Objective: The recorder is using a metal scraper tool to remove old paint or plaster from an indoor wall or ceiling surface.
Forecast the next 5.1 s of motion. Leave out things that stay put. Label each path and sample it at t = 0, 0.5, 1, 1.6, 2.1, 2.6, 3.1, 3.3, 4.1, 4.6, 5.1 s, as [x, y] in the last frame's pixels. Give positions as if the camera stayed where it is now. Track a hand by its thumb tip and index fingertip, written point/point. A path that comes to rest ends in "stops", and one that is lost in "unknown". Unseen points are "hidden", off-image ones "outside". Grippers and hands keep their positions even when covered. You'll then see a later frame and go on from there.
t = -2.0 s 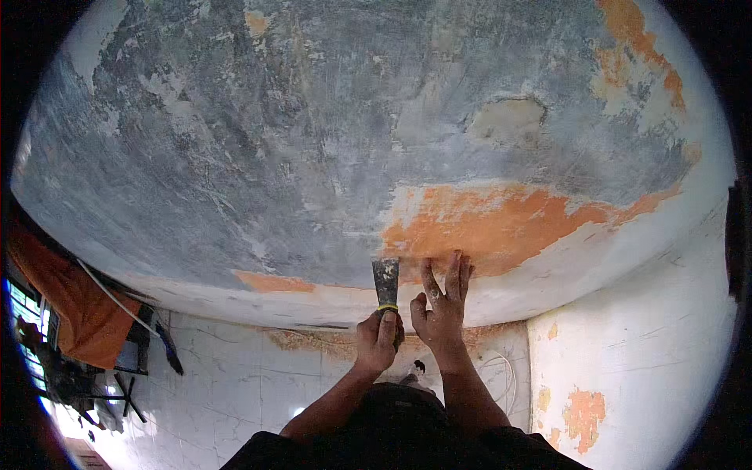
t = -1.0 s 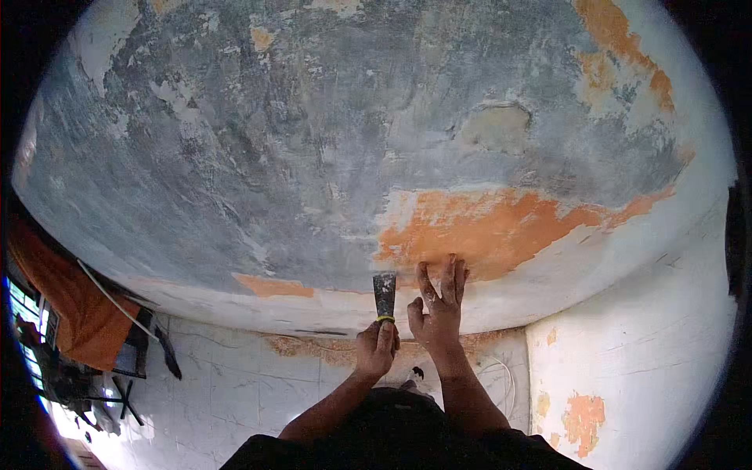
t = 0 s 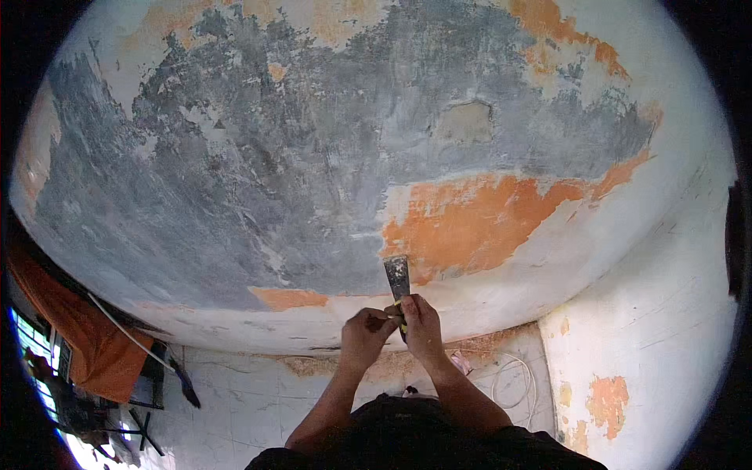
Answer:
left hand: [395, 318]/[383, 321] [364, 269]/[337, 242] [367, 276]/[343, 251] [369, 279]/[344, 249] stops
right hand: [406, 298]/[400, 310] [400, 309]/[394, 314] [399, 311]/[394, 315] [393, 310]/[387, 316] [397, 311]/[392, 319] [398, 313]/[393, 318] [397, 314]/[392, 317] [393, 313]/[389, 316] [401, 301]/[393, 310] stops

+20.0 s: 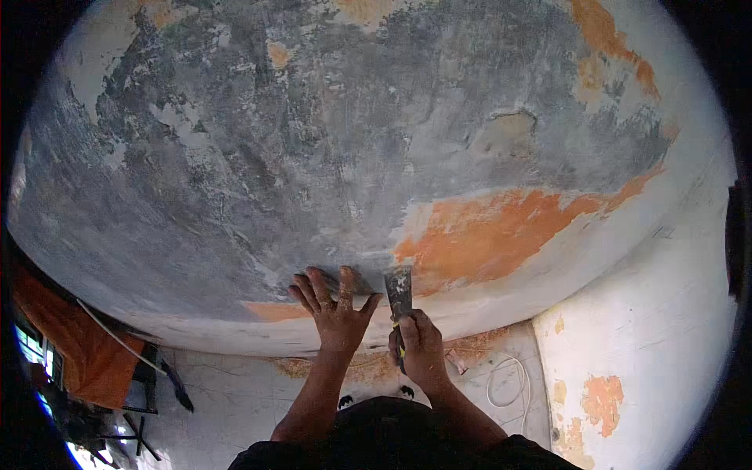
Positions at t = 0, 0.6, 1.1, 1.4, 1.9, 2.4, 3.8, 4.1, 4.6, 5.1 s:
right hand: [405, 317]/[394, 322] [403, 310]/[394, 319] [406, 315]/[398, 320] [397, 313]/[391, 317] [426, 255]/[430, 225] [436, 257]/[429, 237] [430, 269]/[430, 250] stops

